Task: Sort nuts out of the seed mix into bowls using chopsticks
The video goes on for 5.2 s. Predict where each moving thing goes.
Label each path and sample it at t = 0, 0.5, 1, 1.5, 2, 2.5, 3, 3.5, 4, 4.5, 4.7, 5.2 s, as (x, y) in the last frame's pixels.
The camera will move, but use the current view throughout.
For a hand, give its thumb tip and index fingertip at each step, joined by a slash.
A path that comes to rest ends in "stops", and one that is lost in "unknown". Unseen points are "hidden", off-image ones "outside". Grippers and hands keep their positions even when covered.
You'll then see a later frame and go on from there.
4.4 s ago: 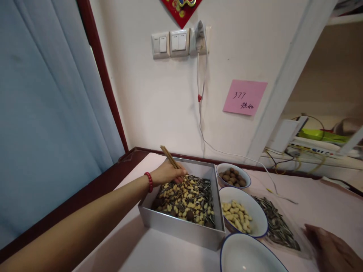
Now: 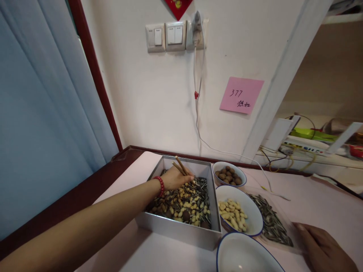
wooden chopsticks: (183, 170) (180, 166) (171, 153) (201, 174) (171, 158) (175, 165) (174, 163) (176, 166) (168, 157) (207, 166) (205, 166) (180, 158)
left hand: (195, 178)/(193, 180) (195, 172)/(193, 175) (185, 155)/(188, 157) (224, 183)/(223, 185) (190, 165)/(186, 167) (188, 171)/(186, 174) (188, 171)/(186, 173) (189, 173)/(187, 174) (182, 162)/(182, 164) (225, 177)/(226, 179) (223, 176)/(224, 179) (192, 166)/(190, 168)

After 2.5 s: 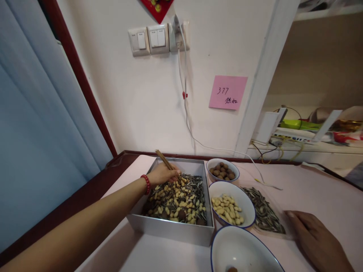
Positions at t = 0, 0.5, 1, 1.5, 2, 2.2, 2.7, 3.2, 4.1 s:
wooden chopsticks: (169, 166) (168, 165) (170, 167) (161, 160) (198, 165) (197, 165) (173, 159) (175, 165) (175, 157)
left hand: (182, 171)/(180, 174) (182, 171)/(181, 174) (183, 173)/(182, 175) (176, 163)/(175, 165) (216, 174)/(216, 176) (214, 174)/(214, 176) (186, 166)/(184, 168) (186, 170)/(184, 172) (195, 162)/(192, 164)

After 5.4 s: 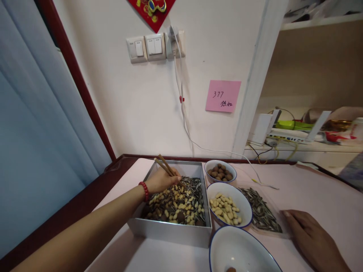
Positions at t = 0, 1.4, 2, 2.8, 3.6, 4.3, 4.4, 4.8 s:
wooden chopsticks: (168, 170) (165, 158) (172, 159) (173, 170) (170, 172) (177, 177) (178, 176) (178, 173)
left hand: (181, 179)/(180, 181) (182, 160)/(181, 162) (194, 166)/(191, 168) (186, 178)/(185, 181) (184, 179)/(184, 182) (187, 184)/(189, 186) (188, 183)/(190, 186) (188, 181)/(187, 183)

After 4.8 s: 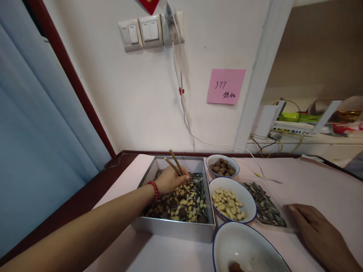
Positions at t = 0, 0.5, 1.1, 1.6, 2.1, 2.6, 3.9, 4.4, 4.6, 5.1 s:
wooden chopsticks: (178, 168) (174, 165) (185, 158) (170, 161) (174, 167) (173, 167) (167, 163) (190, 159) (182, 157) (176, 169)
pale peanut: hidden (190, 185) (219, 181) hidden hidden hidden hidden hidden hidden hidden
pale peanut: hidden hidden hidden hidden hidden hidden (194, 180) (219, 180) hidden hidden
left hand: (188, 176)/(188, 179) (188, 172)/(185, 173) (208, 163)/(204, 165) (187, 171)/(182, 172) (187, 177)/(185, 178) (186, 174)/(185, 176) (184, 167)/(181, 168) (209, 165)/(208, 167) (204, 163)/(201, 165) (195, 185)/(191, 186)

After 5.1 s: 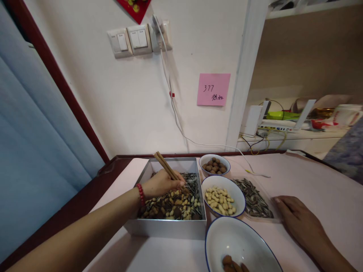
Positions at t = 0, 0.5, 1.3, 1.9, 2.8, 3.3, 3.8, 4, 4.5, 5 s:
wooden chopsticks: (170, 171) (171, 174) (172, 176) (171, 171) (179, 161) (182, 164) (160, 158) (168, 166) (174, 171) (174, 171)
left hand: (188, 185)/(185, 186) (186, 186)/(187, 187) (187, 184)/(188, 187) (184, 179)/(184, 180) (199, 169)/(200, 169) (202, 171)/(202, 172) (185, 165)/(181, 167) (187, 176)/(183, 178) (188, 180)/(185, 181) (186, 181)/(184, 184)

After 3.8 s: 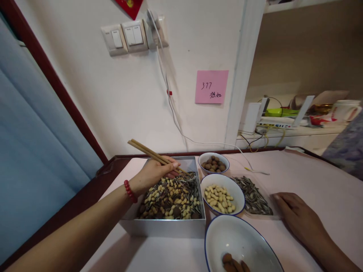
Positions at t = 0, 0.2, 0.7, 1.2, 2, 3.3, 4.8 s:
wooden chopsticks: (158, 158) (166, 165) (173, 170) (172, 170) (178, 159) (177, 176) (175, 173)
left hand: (183, 165)/(179, 166) (185, 175)/(181, 177) (187, 180)/(184, 181) (185, 180)/(183, 183) (199, 164)/(197, 166) (191, 189)/(191, 190) (188, 184)/(186, 186)

